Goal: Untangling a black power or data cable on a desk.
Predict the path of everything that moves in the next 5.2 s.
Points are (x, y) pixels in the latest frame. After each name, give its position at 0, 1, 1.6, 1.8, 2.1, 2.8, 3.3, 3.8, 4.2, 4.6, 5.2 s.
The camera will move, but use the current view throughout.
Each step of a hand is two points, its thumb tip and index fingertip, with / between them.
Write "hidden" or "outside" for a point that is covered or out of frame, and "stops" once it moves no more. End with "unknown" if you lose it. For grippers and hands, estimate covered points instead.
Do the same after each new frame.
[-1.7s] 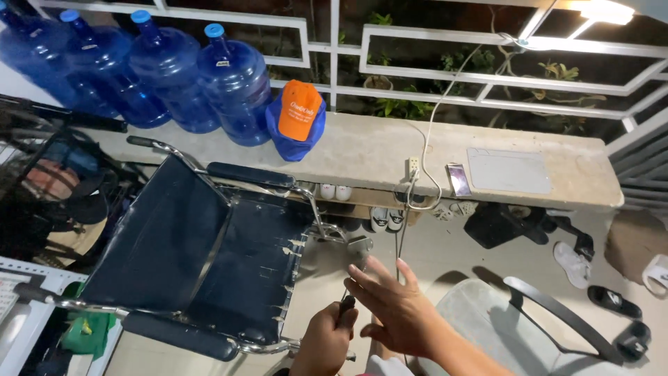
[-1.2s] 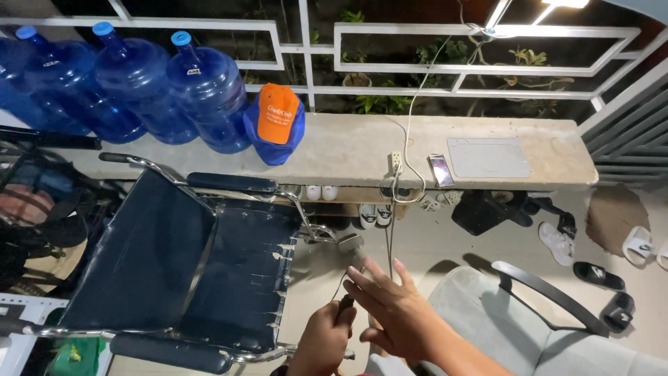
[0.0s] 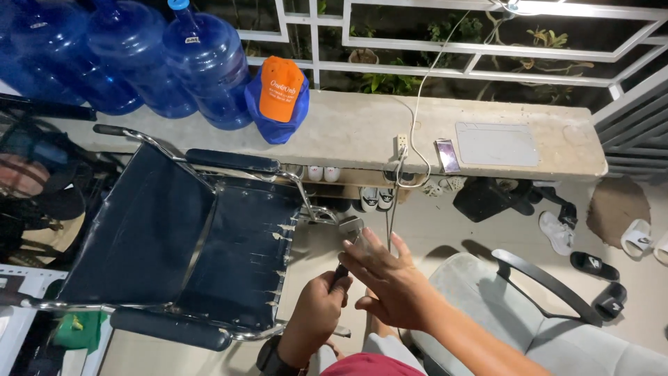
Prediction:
soldering iron with black power cable: (340, 275) (313, 278) (304, 301) (313, 298) (339, 280) (367, 272) (315, 266) (356, 254) (334, 250) (313, 255) (328, 233)
left hand: (348, 278)/(343, 297) (302, 253)/(323, 237) (292, 250)/(310, 243) (276, 257)/(296, 257) (302, 266)/(351, 286) (360, 262)/(366, 297) (305, 238)/(334, 230) (341, 247)/(351, 279) (328, 255)/(349, 267) (310, 234)/(319, 214) (318, 238)/(300, 270)
right hand: (361, 306)/(345, 259) (334, 354)/(342, 342) (324, 342)/(328, 345) (360, 331)/(349, 330) (368, 282)/(354, 276) (369, 273)/(372, 262) (373, 277)/(376, 288) (379, 244)/(373, 234) (352, 238)/(346, 240) (345, 294)/(341, 278) (345, 217)/(342, 211)

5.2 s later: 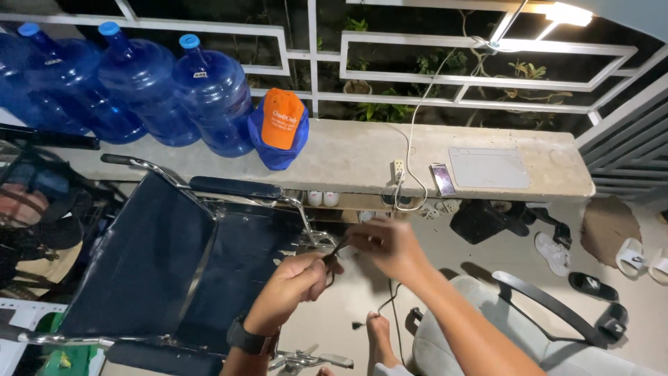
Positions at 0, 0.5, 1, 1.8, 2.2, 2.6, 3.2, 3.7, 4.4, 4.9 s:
soldering iron with black power cable: (334, 256) (325, 267) (333, 271) (342, 265) (332, 264) (353, 274) (351, 299) (365, 278) (374, 276) (393, 274)
left hand: (325, 260)/(308, 293) (338, 253)/(347, 251) (322, 255)/(337, 269) (333, 259)/(343, 273) (339, 252)/(350, 253) (349, 271)/(344, 247) (343, 255)/(348, 253) (361, 279)/(363, 266) (363, 268)/(372, 256) (387, 266)/(392, 254)
right hand: (350, 240)/(347, 235) (365, 325)/(343, 296) (339, 265)/(353, 284) (361, 252)/(345, 239) (347, 304)/(354, 308) (346, 278)/(342, 264) (352, 290)/(344, 273) (380, 264)/(368, 258) (424, 289)/(414, 291) (414, 261)/(405, 254)

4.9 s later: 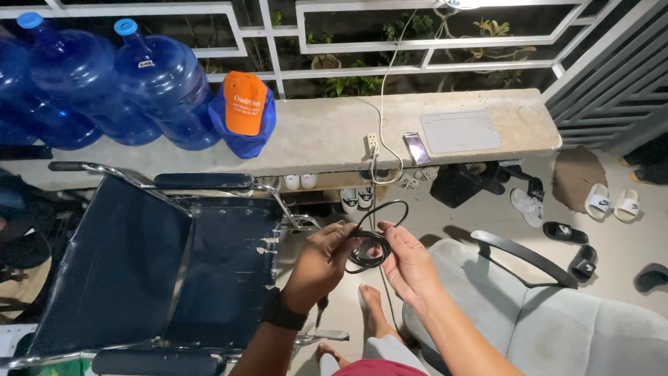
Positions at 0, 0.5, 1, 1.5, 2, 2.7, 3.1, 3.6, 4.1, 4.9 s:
soldering iron with black power cable: (368, 245) (359, 242) (340, 219) (366, 229) (371, 251) (409, 260) (433, 278) (466, 268) (431, 251) (382, 216)
left hand: (359, 239)/(364, 226) (346, 233)/(351, 225) (323, 211)/(325, 199) (355, 217)/(359, 207) (364, 238)/(370, 223) (398, 264)/(401, 243) (443, 281)/(433, 260) (473, 265)/(472, 248) (418, 250)/(428, 226) (376, 226)/(376, 177)
right hand: (389, 231)/(380, 224) (395, 231)/(363, 251) (382, 280)/(364, 290) (385, 241)/(395, 233) (370, 266)/(384, 249) (419, 268)/(406, 257) (441, 279)/(432, 257) (448, 296)/(478, 246) (430, 292)/(479, 221) (371, 249)/(377, 192)

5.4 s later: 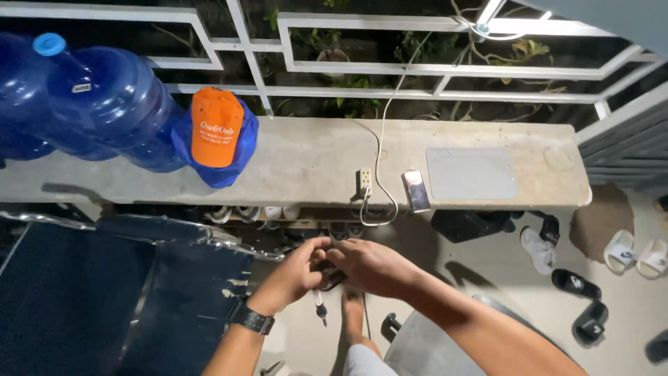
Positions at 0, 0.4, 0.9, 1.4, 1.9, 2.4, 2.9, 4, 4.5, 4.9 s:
soldering iron with black power cable: (329, 274) (317, 256) (332, 238) (317, 239) (313, 235) (308, 303) (322, 365) outside outside (315, 359)
thin yellow rubber band: hidden (382, 153) (382, 153) (390, 157) hidden hidden hidden hidden hidden outside
left hand: (323, 278)/(335, 245) (338, 266)/(335, 255) (336, 244)/(332, 253) (316, 242)/(328, 247) (316, 238)/(316, 256) (305, 304)/(307, 330) (295, 351)/outside outside outside (303, 365)/outside
right hand: (337, 267)/(334, 262) (336, 267)/(301, 227) (376, 171)/(368, 170) (394, 160)/(396, 162) (378, 196)/(374, 194) (315, 321)/(313, 283) (315, 370)/(317, 343) outside/(344, 341) outside/(335, 323) outside

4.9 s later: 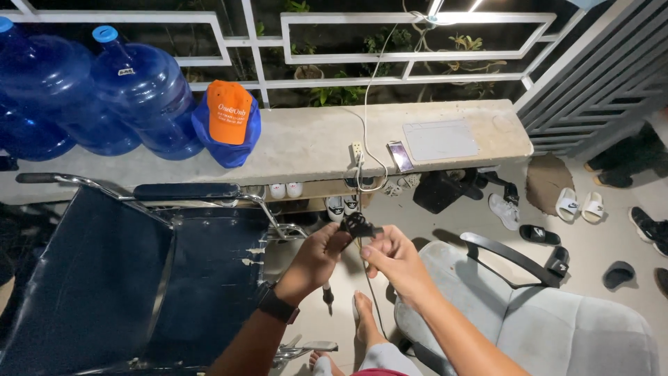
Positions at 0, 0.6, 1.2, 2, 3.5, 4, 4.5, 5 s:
soldering iron with black power cable: (355, 227) (335, 211) (341, 204) (342, 226) (513, 323) outside outside outside
thin yellow rubber band: (360, 243) (357, 236) (354, 216) hidden (497, 323) outside outside hidden
left hand: (347, 230)/(349, 244) (330, 223)/(332, 234) (334, 216)/(335, 219) (342, 237)/(338, 230) (512, 337)/(506, 316) outside outside outside
right hand: (361, 255)/(367, 239) (367, 255)/(364, 258) (421, 197)/(404, 227) (394, 200)/(357, 206) (518, 360)/(530, 348) outside outside outside

